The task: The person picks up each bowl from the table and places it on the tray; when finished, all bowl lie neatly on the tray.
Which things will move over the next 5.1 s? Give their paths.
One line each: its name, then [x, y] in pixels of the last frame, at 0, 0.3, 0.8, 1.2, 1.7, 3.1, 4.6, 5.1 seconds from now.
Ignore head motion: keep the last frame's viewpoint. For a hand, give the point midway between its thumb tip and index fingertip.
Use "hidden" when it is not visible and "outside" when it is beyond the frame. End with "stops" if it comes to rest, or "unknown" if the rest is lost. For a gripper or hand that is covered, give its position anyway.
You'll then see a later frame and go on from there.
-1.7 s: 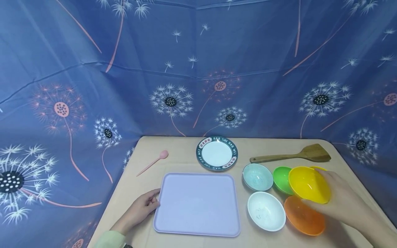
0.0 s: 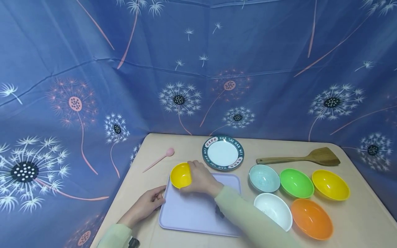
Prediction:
yellow bowl: [331, 185] [331, 185] [331, 185] [331, 185] [331, 185] [331, 184] [336, 176] [290, 171]
right hand: [187, 177] [183, 176] [179, 175] [184, 172] [226, 163] [340, 183] [340, 177] [293, 174]

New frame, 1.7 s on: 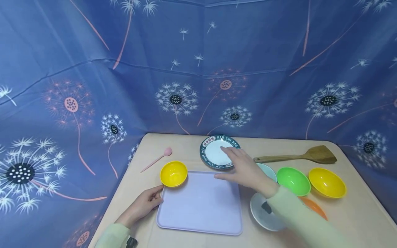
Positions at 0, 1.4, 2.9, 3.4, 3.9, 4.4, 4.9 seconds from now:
yellow bowl: [328, 183] [327, 182] [331, 174] [286, 169] [229, 184] [196, 202] [178, 210]
right hand: [223, 162] [336, 181] [335, 175] [288, 172] [233, 186] [198, 205] [180, 213]

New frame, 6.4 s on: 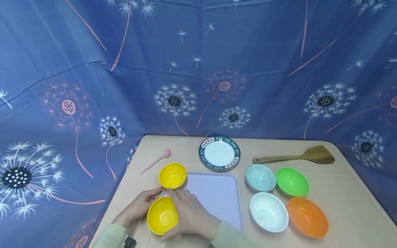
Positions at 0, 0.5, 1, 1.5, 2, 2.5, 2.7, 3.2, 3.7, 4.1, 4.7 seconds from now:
orange bowl: [308, 217] [308, 217] [308, 217] [308, 217] hidden hidden hidden [274, 185] [228, 173] [208, 175] [200, 177]
right hand: [167, 213] [207, 199] [276, 200] [312, 217] unknown

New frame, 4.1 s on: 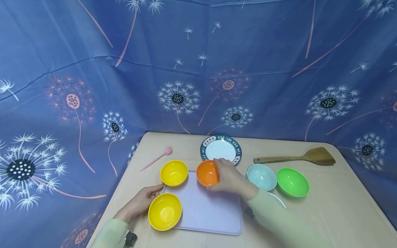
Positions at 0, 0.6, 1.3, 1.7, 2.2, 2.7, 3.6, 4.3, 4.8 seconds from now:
orange bowl: [210, 173] [202, 175] stops
green bowl: [293, 183] [293, 183] [293, 183] [293, 183] [293, 183] [296, 181] [295, 181] [278, 177] [238, 186]
right hand: [214, 175] [204, 177] [216, 171] [250, 167] [289, 177] [298, 183] [301, 183] [283, 178] [242, 188]

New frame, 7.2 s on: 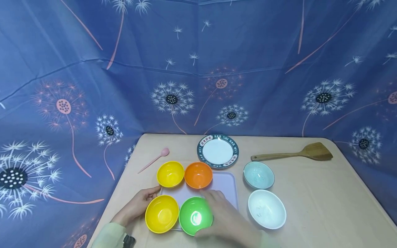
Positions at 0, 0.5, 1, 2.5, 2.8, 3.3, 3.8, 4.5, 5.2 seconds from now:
white bowl: [267, 209] [267, 209] [266, 209] [237, 215] [230, 216] stops
right hand: [200, 214] [244, 203] [267, 210] [239, 216] [231, 217] [231, 220] [231, 216] [260, 178] [261, 175]

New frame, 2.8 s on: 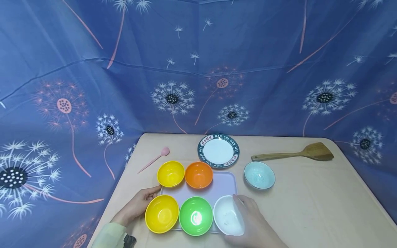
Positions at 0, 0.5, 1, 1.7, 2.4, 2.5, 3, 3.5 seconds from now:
light blue bowl: [259, 176] [259, 176] [259, 176] [259, 176] [258, 175] [258, 175] [255, 173] [233, 173]
right hand: [232, 218] [231, 221] [232, 217] [261, 178] [262, 175] [261, 175] [258, 173] [237, 173]

